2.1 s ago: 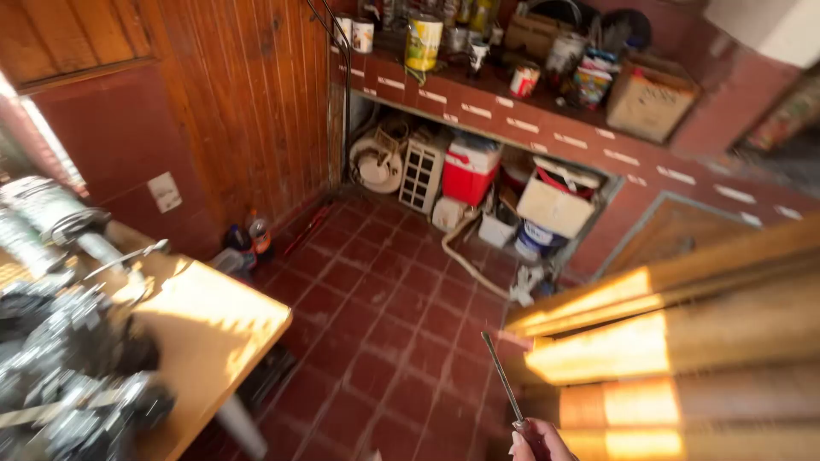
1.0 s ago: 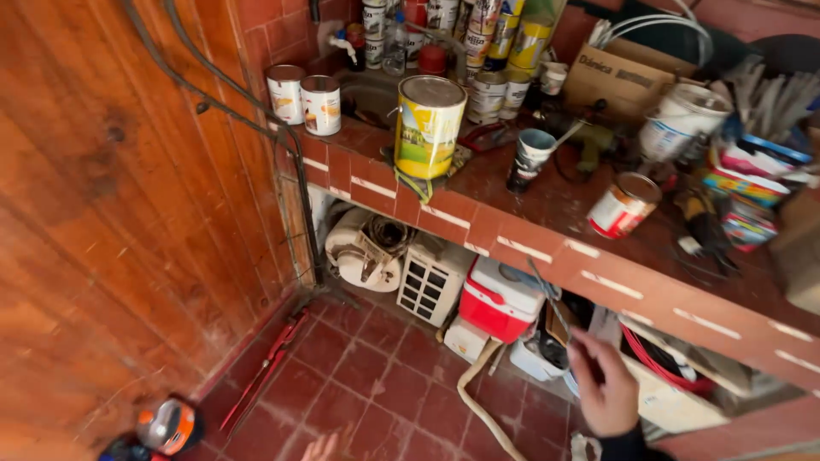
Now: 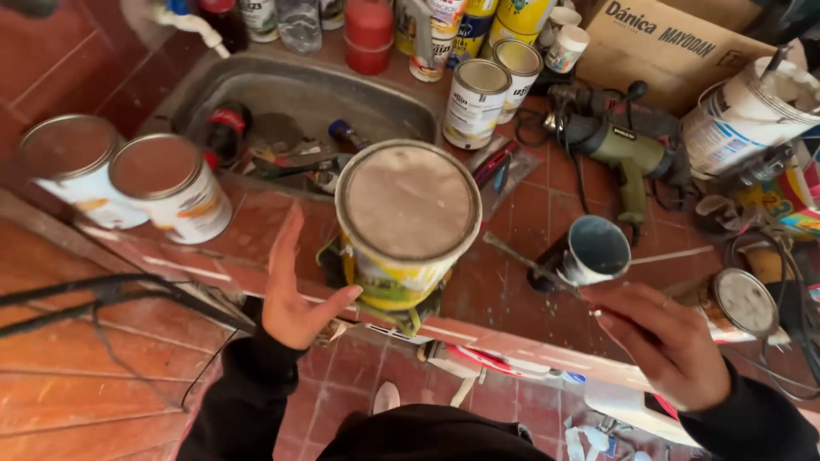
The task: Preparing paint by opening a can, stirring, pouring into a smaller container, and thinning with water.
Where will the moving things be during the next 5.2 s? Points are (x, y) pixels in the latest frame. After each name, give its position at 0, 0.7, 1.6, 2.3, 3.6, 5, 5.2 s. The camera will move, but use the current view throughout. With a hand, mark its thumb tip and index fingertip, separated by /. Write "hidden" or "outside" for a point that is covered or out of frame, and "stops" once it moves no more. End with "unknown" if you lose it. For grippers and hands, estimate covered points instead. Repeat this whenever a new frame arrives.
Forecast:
screwdriver with dark red handle: (553, 278) (551, 275) (546, 273) (534, 328) (528, 367) (529, 343) (512, 347)
large yellow paint can: (404, 237) (406, 229) (401, 231) (400, 231) (407, 248) (426, 242) (432, 241)
round metal paint can lid: (407, 201) (402, 203) (393, 202) (399, 202) (412, 220) (434, 213) (440, 212)
left hand: (354, 289)/(298, 218) (355, 251)/(349, 150) (342, 252)/(359, 144) (348, 254)/(363, 145) (388, 306)/(349, 176) (387, 275)/(395, 168) (400, 277)/(396, 170)
right hand: (606, 323)/(588, 294) (613, 314)/(583, 292) (618, 295)/(576, 277) (556, 363)/(550, 338) (565, 421)/(550, 374) (545, 393)/(542, 345) (512, 383)/(523, 349)

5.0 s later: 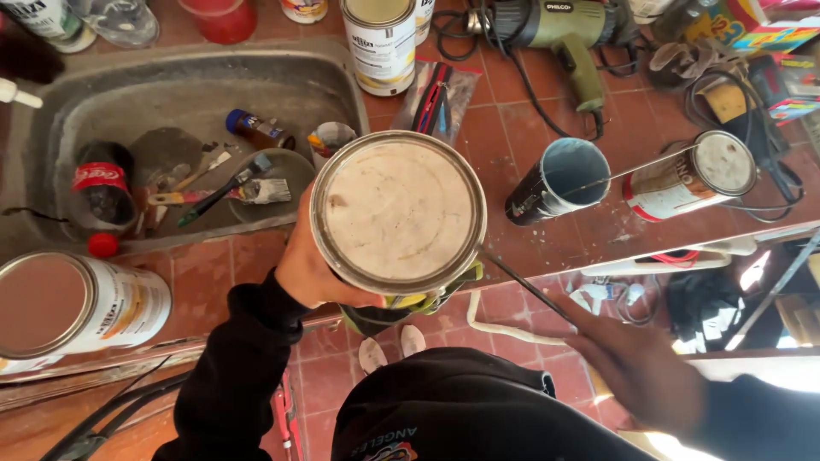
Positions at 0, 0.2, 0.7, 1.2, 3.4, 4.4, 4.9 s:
screwdriver with dark red handle: (545, 298) (526, 298) (577, 297) (567, 330) (543, 328) (523, 307) (628, 274)
large yellow paint can: (398, 228) (406, 226) (422, 225) (426, 226) (447, 214) (462, 214) (457, 220)
round metal paint can lid: (398, 211) (405, 209) (424, 212) (429, 215) (454, 198) (470, 190) (464, 198)
left hand: (377, 303)/(332, 176) (392, 301)/(334, 179) (436, 305)/(347, 189) (448, 305)/(354, 190) (468, 288)/(366, 180) (471, 284)/(382, 194) (451, 284)/(383, 190)
right hand: (577, 345)/(558, 296) (538, 335)/(537, 297) (636, 353)/(596, 295) (622, 416)/(594, 331) (585, 393)/(539, 351) (517, 356)/(535, 318) (600, 340)/(623, 300)

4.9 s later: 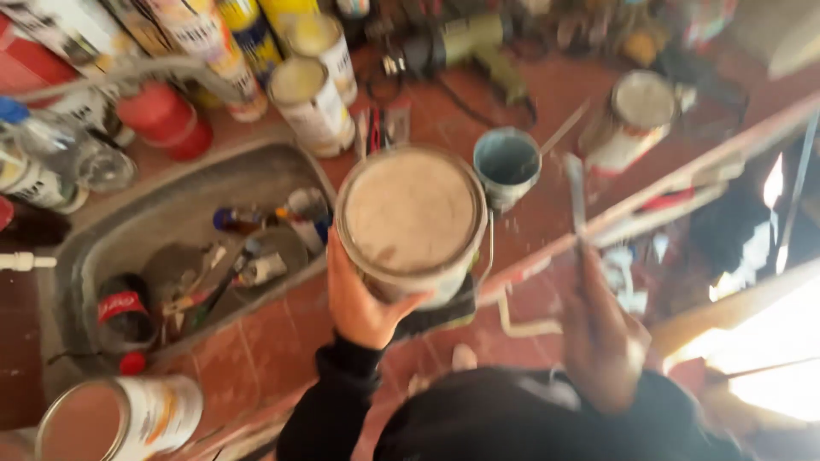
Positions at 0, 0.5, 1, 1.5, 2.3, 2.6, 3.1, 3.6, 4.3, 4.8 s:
screwdriver with dark red handle: (578, 224) (584, 236) (447, 155) (417, 271) (425, 219) (426, 210) (421, 203) (412, 195) (419, 196) (417, 209)
large yellow paint can: (411, 230) (358, 221) (355, 225) (322, 271) (306, 280) (305, 277) (301, 274) (296, 272) (294, 274) (287, 277)
round metal paint can lid: (410, 210) (342, 203) (342, 208) (307, 260) (296, 268) (298, 268) (298, 268) (293, 268) (293, 269) (283, 272)
left hand: (429, 288)/(336, 228) (327, 286)/(229, 220) (398, 277)/(276, 279) (307, 331)/(241, 266) (310, 350)/(207, 275) (309, 348)/(211, 269) (306, 349)/(219, 260) (297, 351)/(220, 254) (295, 356)/(223, 256) (297, 357)/(223, 248)
right hand: (577, 292)/(582, 249) (599, 279)/(592, 238) (460, 172)/(443, 179) (432, 290)/(426, 301) (485, 231)/(439, 217) (486, 209)/(445, 204) (474, 194)/(437, 192) (467, 180)/(435, 186) (475, 182)/(441, 185) (479, 208)/(432, 200)

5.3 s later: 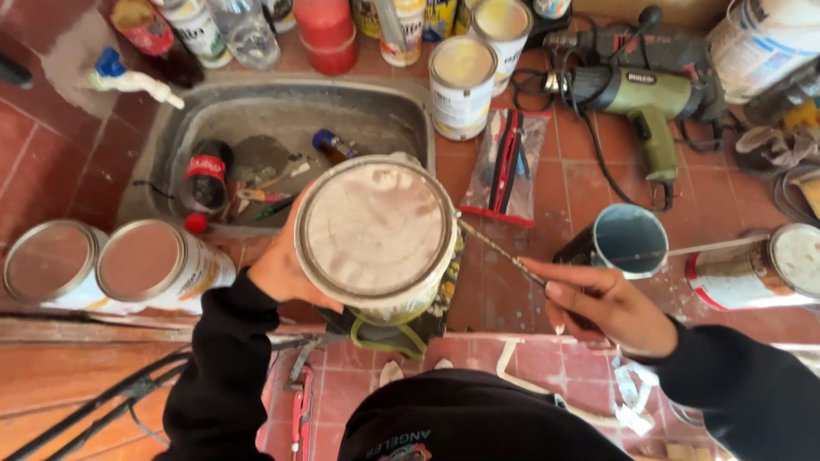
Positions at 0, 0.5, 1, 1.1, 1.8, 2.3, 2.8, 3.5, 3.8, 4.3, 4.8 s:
screwdriver with dark red handle: (515, 261) (508, 297) (488, 307) (479, 305) (504, 297) (515, 351) (493, 363) (477, 321) (473, 320) (473, 307) (505, 299)
large yellow paint can: (381, 243) (378, 253) (375, 252) (373, 250) (398, 247) (414, 265) stops
round metal paint can lid: (375, 230) (372, 232) (371, 229) (369, 227) (399, 227) (410, 247) (418, 250) (428, 225) (418, 231) (407, 222) (415, 201)
left hand: (340, 314)/(319, 182) (335, 312)/(294, 183) (341, 312)/(296, 178) (341, 308)/(293, 178) (403, 309)/(319, 194) (406, 329)/(309, 219) (391, 313)/(391, 158) (389, 321)/(406, 163) (376, 314)/(430, 203) (388, 284)/(402, 261) (373, 245)/(385, 226)
right hand: (552, 291)/(526, 265) (557, 348)/(534, 304) (521, 355)/(508, 317) (504, 351)/(497, 315) (518, 345)/(519, 312) (547, 410)/(536, 359) (518, 424)/(515, 382) (483, 376)/(487, 353) (485, 370)/(490, 346) (490, 355)/(491, 328) (512, 346)/(520, 319)

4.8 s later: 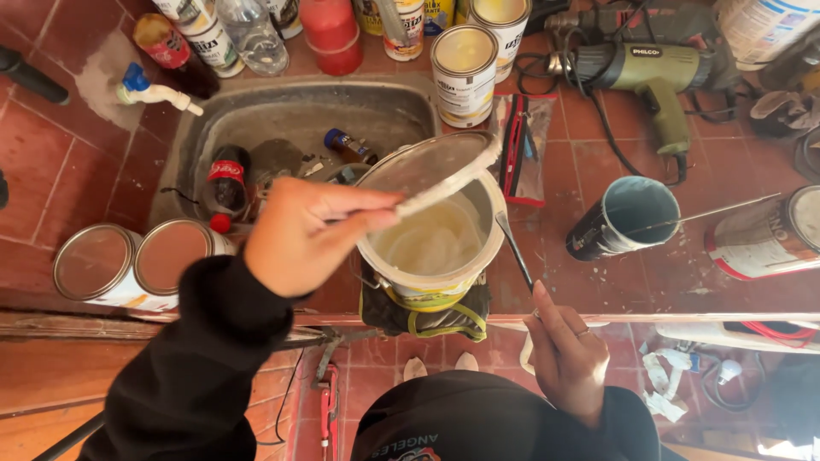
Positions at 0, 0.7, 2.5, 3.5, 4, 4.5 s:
screwdriver with dark red handle: (524, 271) (535, 244) (537, 282) stops
round metal paint can lid: (429, 173) (445, 163) (310, 263) stops
long thin stirring rod: (707, 213) (707, 213) (707, 213) (432, 212) (402, 240) (428, 230)
left hand: (392, 217)/(401, 199) (372, 127)/(382, 120) (305, 306)/(278, 288) (406, 345)/(340, 295) (375, 348)/(324, 303) (370, 332)/(320, 286)
right hand: (534, 317)/(539, 289) (538, 295)/(548, 255) (619, 299)/(608, 271) (453, 198)/(448, 202) (416, 220)/(412, 227) (427, 206)/(432, 215)

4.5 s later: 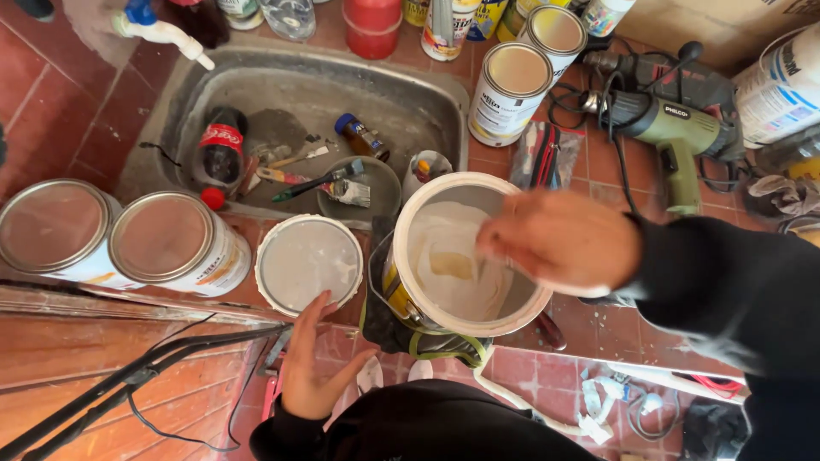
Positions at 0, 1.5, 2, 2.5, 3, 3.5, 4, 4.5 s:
long thin stirring rod: (479, 266) (468, 276) (473, 260) (588, 190) (618, 193) (647, 197) (619, 240) (695, 261)
left hand: (372, 352)/(325, 294) (389, 345)/(344, 278) (389, 348)/(345, 281) (383, 355)/(338, 288) (388, 363)/(343, 296) (397, 375)/(350, 306) (394, 384)/(346, 314) (411, 357)/(358, 272)
right hand: (483, 240)/(479, 248) (491, 252)/(481, 257) (485, 244)/(475, 244) (700, 147)/(678, 153) unknown

